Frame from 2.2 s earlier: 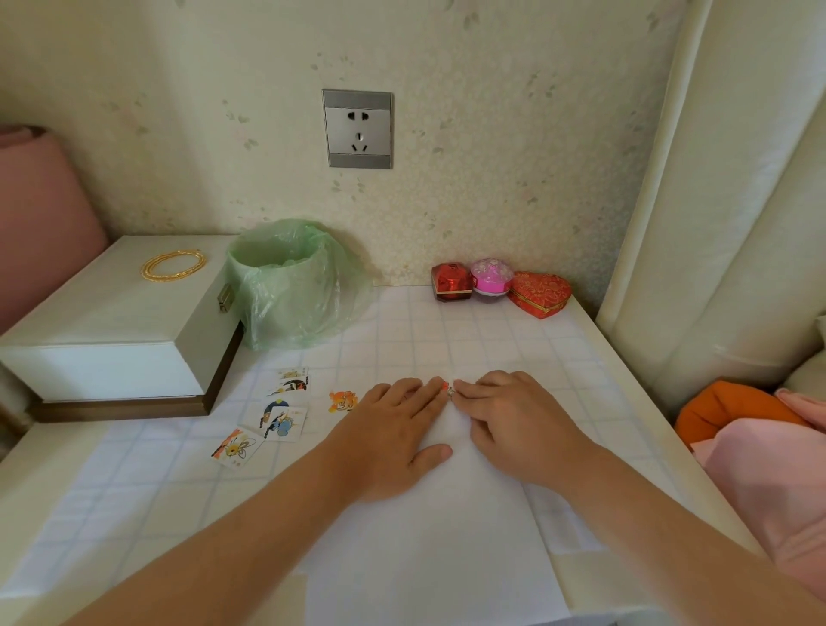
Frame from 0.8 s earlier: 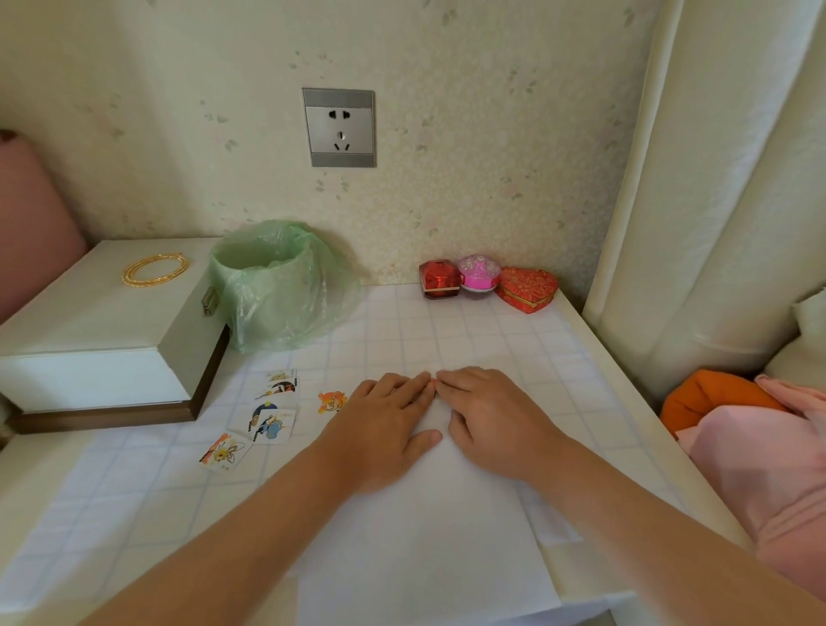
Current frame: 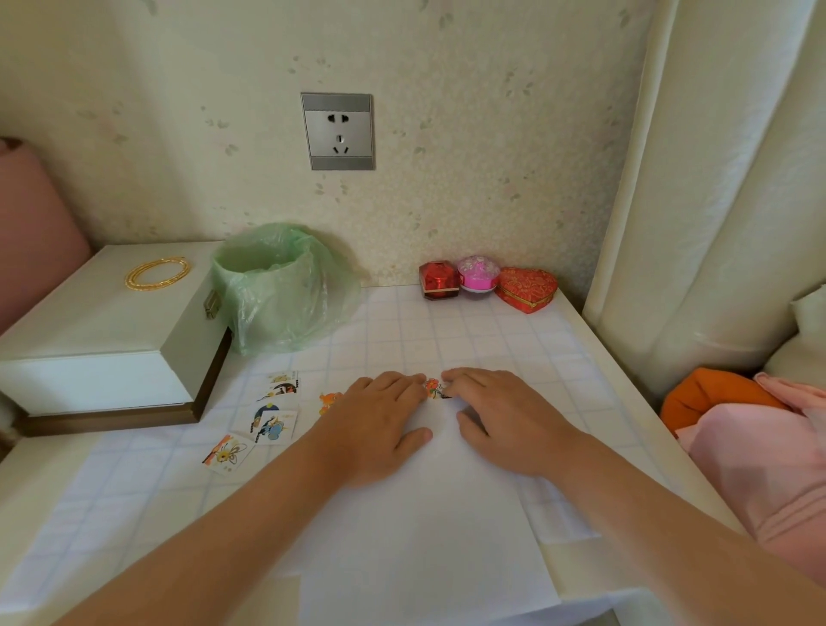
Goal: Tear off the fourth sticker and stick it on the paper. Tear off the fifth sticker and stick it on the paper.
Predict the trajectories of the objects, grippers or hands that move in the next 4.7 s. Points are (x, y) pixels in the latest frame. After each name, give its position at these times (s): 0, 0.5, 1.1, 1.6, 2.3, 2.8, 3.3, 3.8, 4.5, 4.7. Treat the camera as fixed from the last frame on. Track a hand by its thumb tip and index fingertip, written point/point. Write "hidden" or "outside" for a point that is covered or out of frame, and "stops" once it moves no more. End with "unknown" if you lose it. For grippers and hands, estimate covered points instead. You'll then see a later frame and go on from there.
yellow cartoon animal sticker: (227, 453) (227, 453) (227, 453) (222, 451) (214, 447) (250, 395) (277, 410) (268, 383) (259, 387) (254, 389)
left hand: (430, 425)/(427, 389) (419, 418)/(426, 402) (413, 409)/(421, 374) (247, 407)/(269, 385) (212, 435)/(208, 437) (245, 391)/(237, 394) (282, 383)/(281, 381) (275, 366)/(279, 366) (268, 369)/(274, 371) (267, 372)/(272, 372)
right hand: (464, 410)/(447, 389) (467, 407)/(454, 401) (435, 395)/(427, 395) (290, 418)/(285, 405) (234, 441)/(235, 413) (279, 384)/(269, 391) (291, 391)/(299, 403) (287, 355)/(282, 371) (285, 366)/(280, 379) (284, 368)/(280, 380)

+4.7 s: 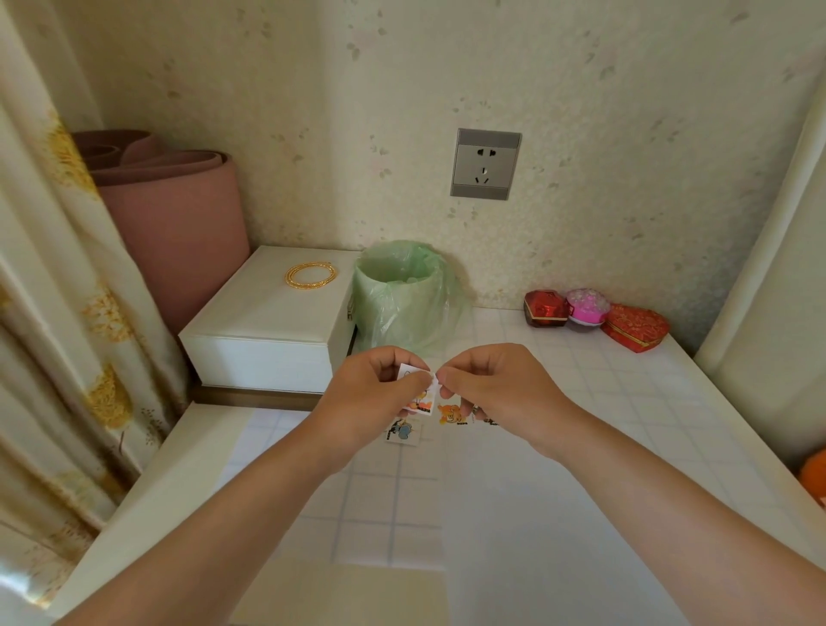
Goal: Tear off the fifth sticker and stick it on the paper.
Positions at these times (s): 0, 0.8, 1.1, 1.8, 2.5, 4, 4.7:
yellow cartoon animal sticker: (417, 390) (415, 386) (418, 392) (415, 385) (426, 378) (379, 345) (345, 304)
left hand: (426, 376)/(431, 377) (422, 374)/(428, 374) (428, 380)/(435, 380) (424, 373)/(429, 373) (431, 366)/(416, 347) (357, 347)/(366, 360) (325, 314)/(334, 323)
right hand: (442, 375)/(438, 386) (439, 371)/(433, 384) (444, 380)/(439, 395) (441, 373)/(432, 388) (450, 367)/(442, 388) (423, 335)/(418, 342) (400, 260)/(396, 268)

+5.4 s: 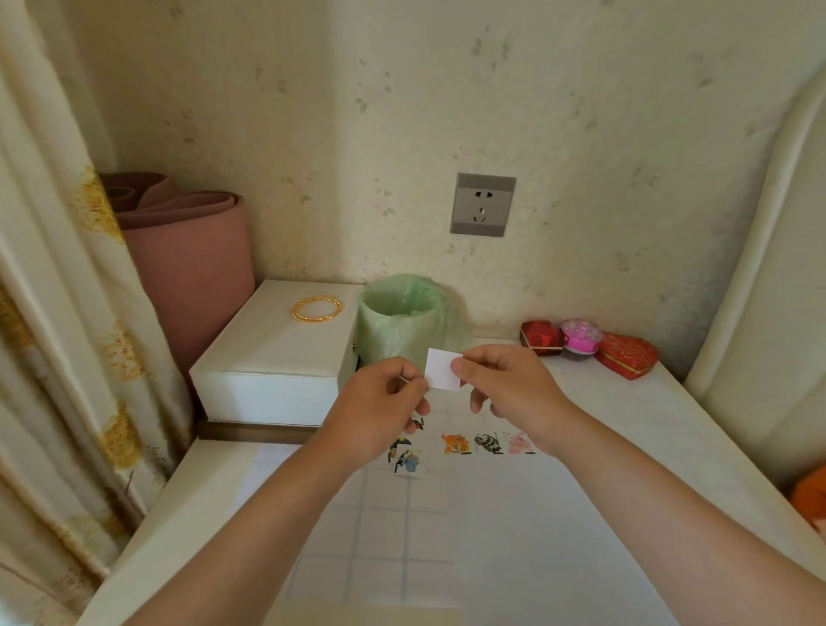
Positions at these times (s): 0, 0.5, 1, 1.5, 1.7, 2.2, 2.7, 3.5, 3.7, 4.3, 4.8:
yellow cartoon animal sticker: (443, 369) (444, 382) (451, 410) (469, 414) (469, 431) (471, 474) (465, 478) (466, 478) (467, 478) (469, 485) (469, 485)
left hand: (421, 379)/(425, 393) (424, 390)/(426, 410) (441, 412)/(444, 426) (451, 413)/(454, 421) (451, 424)/(453, 433) (457, 498)/(448, 429) (457, 500)/(445, 431) (449, 500)/(464, 487) (447, 500)/(465, 480) (446, 503)/(460, 484) (448, 513)/(446, 506)
right hand: (456, 363)/(449, 370) (455, 372)/(459, 356) (458, 407)/(458, 411) (479, 413)/(478, 414) (480, 430)/(481, 431) (474, 465)/(485, 476) (465, 469)/(480, 482) (465, 467)/(481, 451) (477, 476)/(472, 468) (491, 490)/(477, 482) (494, 509)/(478, 498)

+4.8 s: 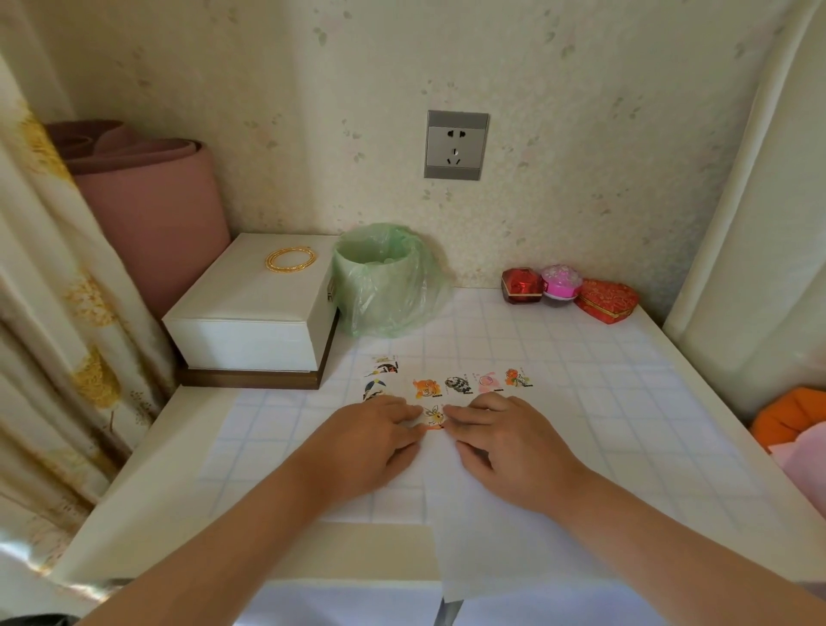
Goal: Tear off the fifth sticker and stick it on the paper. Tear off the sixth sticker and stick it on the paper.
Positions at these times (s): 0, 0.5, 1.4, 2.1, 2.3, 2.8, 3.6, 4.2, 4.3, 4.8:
blue cartoon animal sticker: hidden hidden (372, 398) (372, 398) (372, 398) (372, 398) (363, 381) (403, 352) stops
left hand: (415, 444)/(417, 440) (428, 449)/(439, 407) (415, 456)/(414, 435) (435, 453)/(417, 419) (439, 456)/(415, 419) (383, 404)/(367, 364) (357, 382)/(351, 380) (399, 344)/(395, 348) (404, 344)/(400, 345) (419, 333)/(413, 337)
right hand: (460, 440)/(447, 432) (462, 439)/(449, 427) (460, 453)/(436, 402) (468, 458)/(456, 435) (466, 459)/(452, 428) (430, 403)/(427, 389) (376, 378)/(375, 378) (420, 348)/(416, 347) (424, 344)/(418, 346) (424, 335)/(423, 343)

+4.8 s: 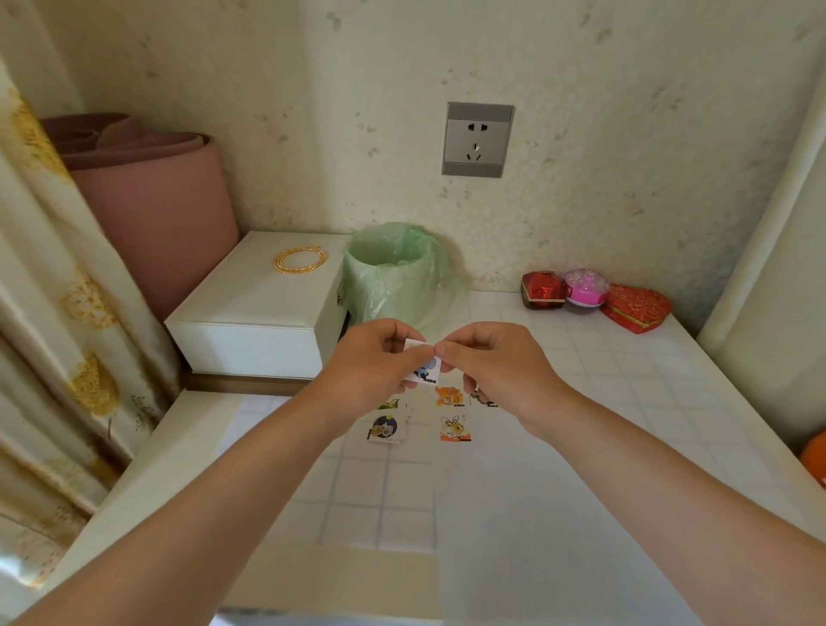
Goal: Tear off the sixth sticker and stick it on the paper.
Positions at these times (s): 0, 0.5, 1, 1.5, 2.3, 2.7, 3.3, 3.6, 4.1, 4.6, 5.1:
blue cartoon animal sticker: (422, 363) (419, 358) (422, 352) (422, 359) (420, 350) (423, 353) (431, 341) (442, 347) (446, 355) (451, 354) (455, 347)
left hand: (434, 344)/(427, 348) (427, 343)/(427, 345) (427, 338)/(429, 341) (434, 348)/(442, 346) (426, 339)/(435, 338) (430, 342)/(439, 340) (435, 329)/(420, 317) (436, 336)/(438, 341) (442, 344)/(443, 348) (439, 342)/(446, 345) (441, 337)/(452, 339)
right hand: (439, 346)/(438, 354) (443, 345)/(437, 359) (450, 335)/(443, 351) (447, 347)/(441, 363) (450, 335)/(444, 356) (445, 336)/(443, 361) (448, 330)/(444, 355) (449, 326)/(442, 347) (450, 340)/(442, 350) (455, 333)/(445, 348) (459, 328)/(450, 342)

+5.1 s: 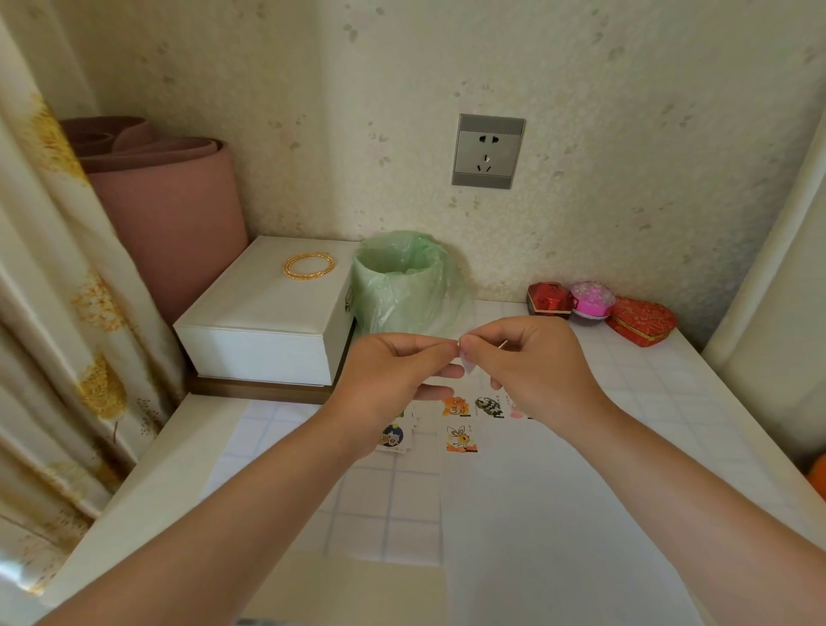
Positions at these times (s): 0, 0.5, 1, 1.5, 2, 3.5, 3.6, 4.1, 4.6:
blue cartoon animal sticker: (466, 358) (465, 355) (460, 357) (438, 354) (343, 311) (435, 370) (440, 369) (474, 361) (487, 388)
left hand: (452, 348)/(463, 349) (453, 348)/(462, 346) (453, 346)/(458, 350) (431, 342)/(431, 348) (321, 317)/(328, 325) (424, 368)/(424, 380) (432, 362)/(428, 377) (453, 367)/(458, 373) (463, 384)/(466, 391)
right hand: (470, 339)/(460, 353) (470, 337)/(459, 345) (463, 342)/(453, 351) (440, 337)/(438, 337) (426, 297)/(417, 301) (450, 365)/(450, 368) (452, 366)/(453, 370) (488, 362)/(487, 365) (490, 376)/(497, 380)

